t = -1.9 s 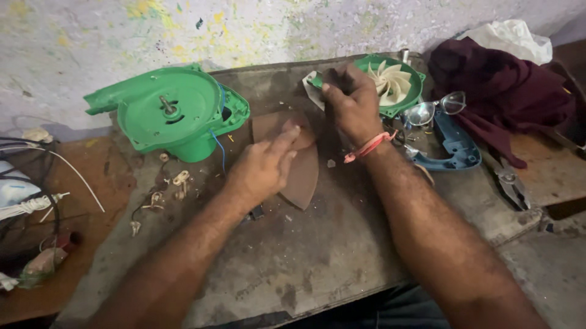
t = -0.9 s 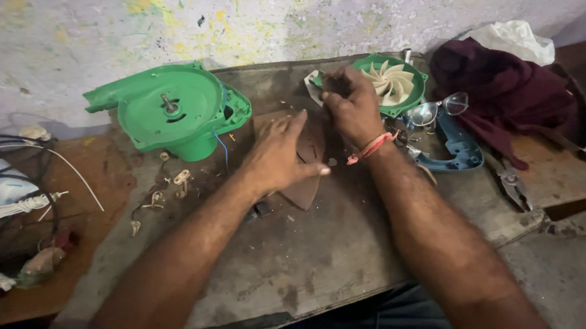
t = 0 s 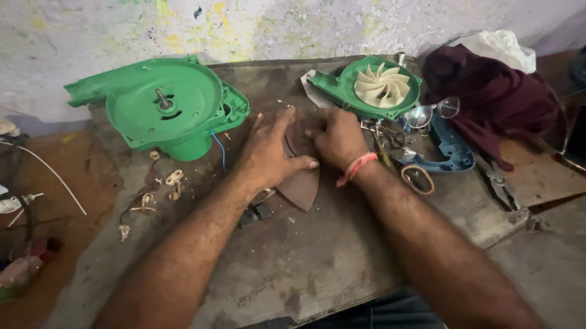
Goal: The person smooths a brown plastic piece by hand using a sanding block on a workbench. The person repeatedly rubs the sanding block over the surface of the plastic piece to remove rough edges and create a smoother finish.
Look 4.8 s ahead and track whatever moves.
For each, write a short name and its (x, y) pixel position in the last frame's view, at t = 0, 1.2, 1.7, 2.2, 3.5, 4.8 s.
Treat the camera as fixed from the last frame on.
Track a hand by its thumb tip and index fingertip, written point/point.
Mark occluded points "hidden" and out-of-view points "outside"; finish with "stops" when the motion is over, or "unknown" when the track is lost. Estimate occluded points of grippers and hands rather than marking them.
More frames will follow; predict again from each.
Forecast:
right hand: (307, 133)/(312, 117) (309, 130)/(312, 122) (307, 125)/(305, 115) (306, 121)/(307, 109) (314, 144)/(307, 133) (304, 116)/(304, 101)

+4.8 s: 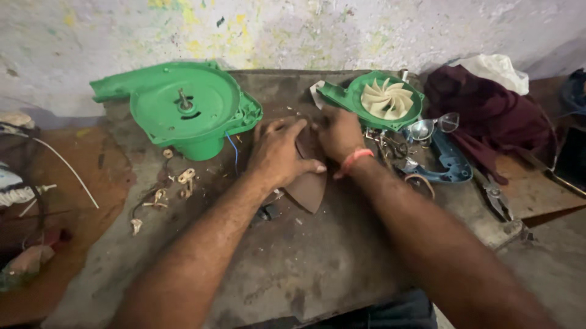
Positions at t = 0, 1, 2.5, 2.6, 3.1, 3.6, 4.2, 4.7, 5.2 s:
right hand: (314, 124)/(314, 109) (314, 127)/(318, 119) (317, 147)/(314, 134) (321, 147)/(321, 133) (320, 141)/(319, 129) (322, 145)/(322, 133) (319, 131)/(324, 124) (322, 146)/(323, 136) (319, 144)/(320, 132)

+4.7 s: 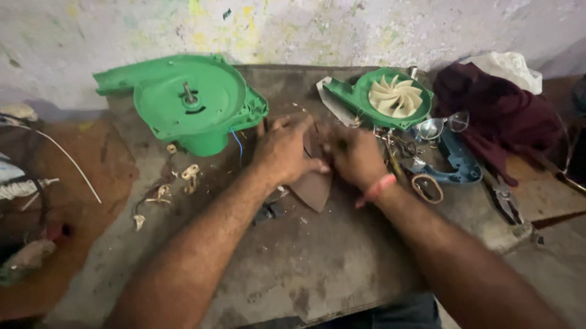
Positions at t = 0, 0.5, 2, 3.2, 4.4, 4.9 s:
reddish-brown sandpaper piece: (315, 141) (314, 143) (316, 139) (315, 141) (324, 129) (319, 120)
small dark block: hidden hidden hidden (356, 123) (357, 121) (338, 138)
left hand: (325, 171)/(308, 116) (324, 173)/(307, 119) (324, 171)/(310, 117) (329, 172)/(316, 105) (322, 126)/(328, 114) (313, 120)/(310, 99)
right hand: (328, 145)/(330, 136) (325, 144)/(326, 131) (328, 148)/(326, 141) (348, 123)/(354, 126) (353, 124)/(362, 129) (340, 142)/(346, 145)

